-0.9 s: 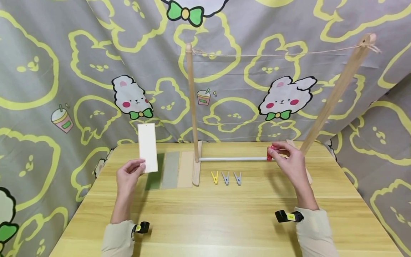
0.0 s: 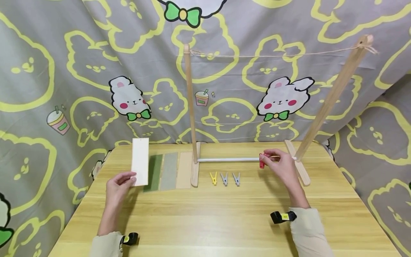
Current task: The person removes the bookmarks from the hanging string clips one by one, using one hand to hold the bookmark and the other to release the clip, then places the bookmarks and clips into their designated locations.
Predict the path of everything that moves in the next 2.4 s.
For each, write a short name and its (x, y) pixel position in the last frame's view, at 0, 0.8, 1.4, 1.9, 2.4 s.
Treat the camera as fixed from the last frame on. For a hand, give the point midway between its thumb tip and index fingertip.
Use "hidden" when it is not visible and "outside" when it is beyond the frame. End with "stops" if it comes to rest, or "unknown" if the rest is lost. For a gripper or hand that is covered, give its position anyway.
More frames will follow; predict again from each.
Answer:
white bookmark: (140, 162) (138, 171) (137, 174) stops
red clothespin: (262, 161) (254, 169) (250, 174) (247, 179) (247, 180)
left hand: (133, 177) (130, 185) (129, 188) stops
right hand: (264, 155) (254, 163) (251, 168) (247, 173) (247, 176)

